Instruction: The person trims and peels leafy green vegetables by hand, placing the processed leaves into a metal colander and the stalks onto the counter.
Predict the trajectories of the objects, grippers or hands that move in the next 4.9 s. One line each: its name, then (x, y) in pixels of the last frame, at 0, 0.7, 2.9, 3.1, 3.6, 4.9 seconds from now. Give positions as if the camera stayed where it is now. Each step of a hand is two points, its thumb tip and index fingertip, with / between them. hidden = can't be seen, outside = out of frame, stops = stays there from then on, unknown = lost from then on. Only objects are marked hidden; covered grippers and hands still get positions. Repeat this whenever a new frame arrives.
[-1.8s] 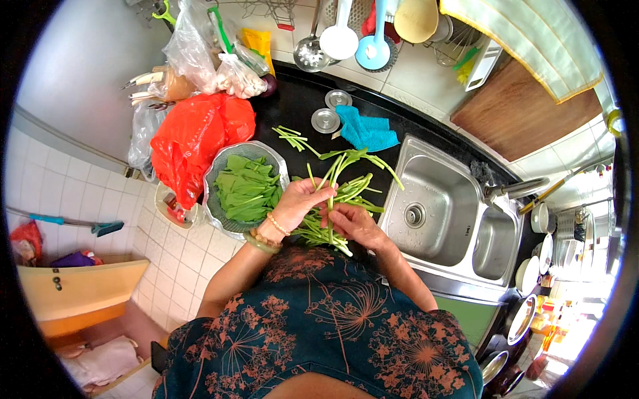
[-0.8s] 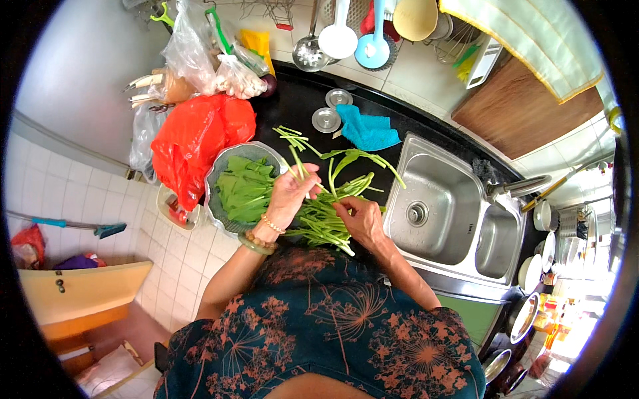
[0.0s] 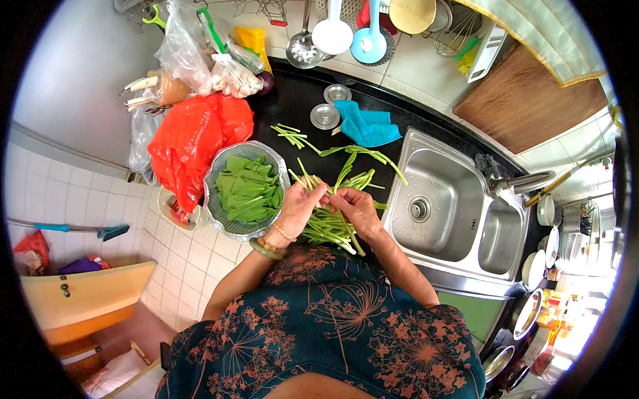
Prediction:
curved green vegetable stalk: (342, 173) (332, 165) (368, 138) stops
branched green vegetable stalk: hidden hidden (356, 183) (359, 178) (345, 149) (344, 165)
few thin green stem pieces: (303, 175) (311, 161) (292, 121) stops
left hand: (323, 186)/(324, 187) (327, 172)/(334, 179) (322, 162)/(328, 165) (345, 205)/(350, 213) (350, 187)/(348, 188) (343, 191)/(339, 190)
right hand: (332, 197)/(330, 202) (338, 192)/(329, 193) (383, 181)/(380, 174) (393, 179)/(390, 172) (354, 190)/(352, 188) (346, 201)/(343, 210)

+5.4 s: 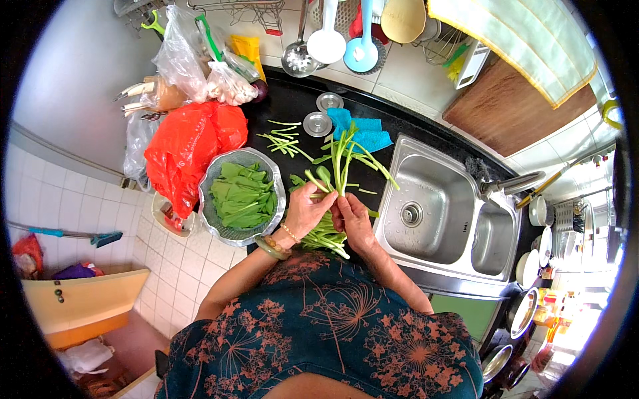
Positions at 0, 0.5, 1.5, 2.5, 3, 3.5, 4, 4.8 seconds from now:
branched green vegetable stalk: (341, 170) (341, 169) (329, 171) (336, 174) (333, 165) (344, 162) (339, 167) (358, 160)
handful of green stem pieces with small leaves: (318, 181) (313, 178) (314, 184) (310, 179) (309, 179) (307, 172) (310, 175) (293, 157)
left hand: (335, 193)/(331, 191) (325, 187)/(336, 187) (334, 193)/(329, 192) (329, 180)/(340, 180) (332, 187)/(328, 189) (321, 179)/(325, 178) (332, 185)/(329, 187) (314, 165)/(313, 165)
right hand: (340, 198)/(335, 208) (354, 201)/(345, 214) (338, 196)/(339, 207) (351, 197)/(348, 214) (337, 193)/(336, 199) (344, 193)/(339, 180) (336, 197)/(334, 198) (361, 183)/(358, 181)

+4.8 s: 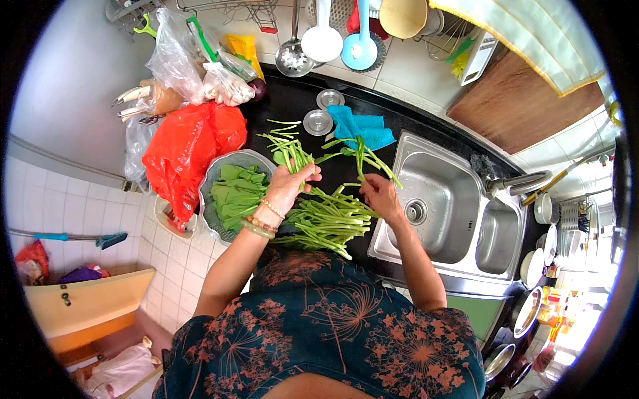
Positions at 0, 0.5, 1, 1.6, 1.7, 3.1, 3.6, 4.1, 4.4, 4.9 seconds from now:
branched green vegetable stalk: (359, 160) (354, 156) (354, 156) (352, 156) (352, 156) (349, 150) (356, 150) (342, 150) (351, 150) (357, 155)
handful of green stem pieces with small leaves: (292, 159) (291, 130) (296, 133) (285, 137) stops
left hand: (313, 166)/(313, 166) (303, 143)/(298, 146) (301, 140)/(293, 131) (289, 117)/(286, 117) (286, 115)/(284, 115) (259, 207)/(255, 184) (318, 215)/(316, 214) (313, 230)/(313, 225) (323, 232)/(323, 226) (324, 236)/(324, 229)
right hand: (363, 183)/(360, 180) (369, 169)/(370, 165) (371, 169)/(372, 165) (372, 168)/(372, 163) (372, 168)/(373, 163) (362, 165)/(365, 162) (364, 165)/(361, 164) (360, 154)/(361, 151) (368, 157)/(369, 151) (371, 189)/(371, 187)

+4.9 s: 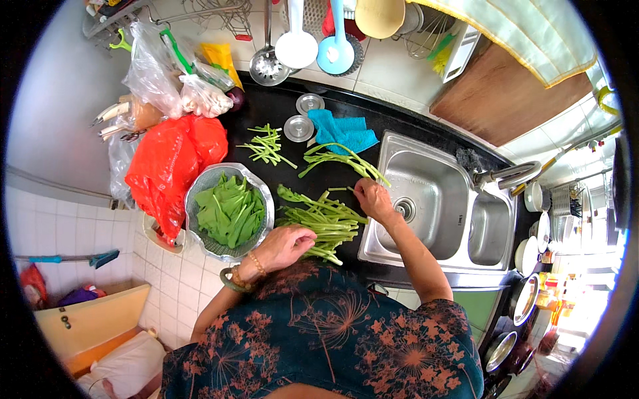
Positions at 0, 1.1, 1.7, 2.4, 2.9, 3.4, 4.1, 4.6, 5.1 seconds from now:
long green stalk with a leafy tip: (318, 204) (318, 204) (324, 194) (303, 162) (306, 168) (301, 167) (326, 164) (341, 170) (318, 173)
small bunch of short green stems: hidden hidden hidden hidden (290, 199) (285, 186) (289, 195) (246, 193) (222, 209)
left hand: (312, 244)/(312, 237) (303, 242)/(304, 237) (332, 232)/(331, 231) (331, 214)/(331, 207) (308, 203)/(312, 203) (312, 193)/(319, 192) (315, 199)/(314, 205) (266, 203)/(269, 199) (238, 217)/(240, 209)
right hand: (357, 193)/(357, 190) (343, 190)/(349, 187) (371, 190)/(371, 185) (343, 220)/(345, 209) (333, 218)/(324, 224) (346, 217)/(330, 232) (326, 203)/(315, 212) (338, 201)/(326, 208) (325, 206)/(311, 203)

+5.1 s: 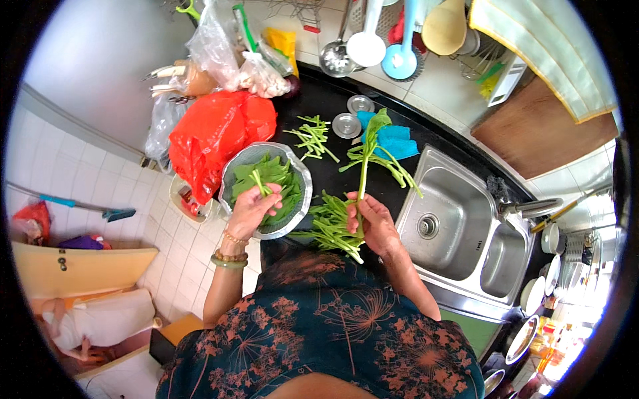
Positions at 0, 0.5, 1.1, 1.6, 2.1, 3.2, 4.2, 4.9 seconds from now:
long green stalk with a leafy tip: (364, 167) (355, 170) (344, 172) (343, 175) (351, 173) (379, 178) stops
small bunch of short green stems: (261, 185) (259, 184) (325, 183) (322, 185) (321, 185) (293, 180) (291, 188) (280, 187)
left hand: (275, 195)/(278, 189) (257, 197)/(262, 181) (334, 192)/(333, 196) (333, 195)/(332, 197) (338, 193)/(336, 192) (301, 181)/(308, 183) (301, 193)/(303, 191) (293, 192)/(295, 186)
right hand: (362, 201)/(350, 196) (362, 202)/(348, 195) (341, 211)/(330, 216) (341, 204)/(335, 215) (349, 197)/(340, 206) (314, 193)/(315, 185) (317, 195)/(317, 192) (318, 197)/(313, 199)

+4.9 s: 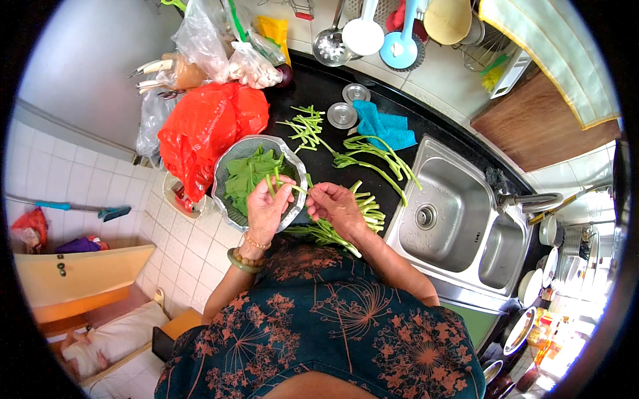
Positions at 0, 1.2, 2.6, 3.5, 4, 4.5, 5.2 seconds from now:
green stalk with several side stems: hidden hidden hidden (355, 180) (359, 177) (380, 186) (365, 192)
small bunch of short green stems: (275, 183) (267, 194) (229, 186) (306, 205) (333, 194) (334, 197) (342, 194)
left hand: (288, 187)/(290, 181) (273, 191)/(273, 187) (239, 180)/(235, 172) (318, 213)/(331, 217) (359, 207)/(352, 206) (355, 201)/(355, 205) (360, 202)/(363, 204)
right hand: (314, 192)/(309, 194) (305, 180)/(302, 189) (337, 172)/(337, 170) (372, 210)/(370, 210) (356, 216)/(351, 223) (376, 214)/(364, 225) (363, 224)/(358, 224)

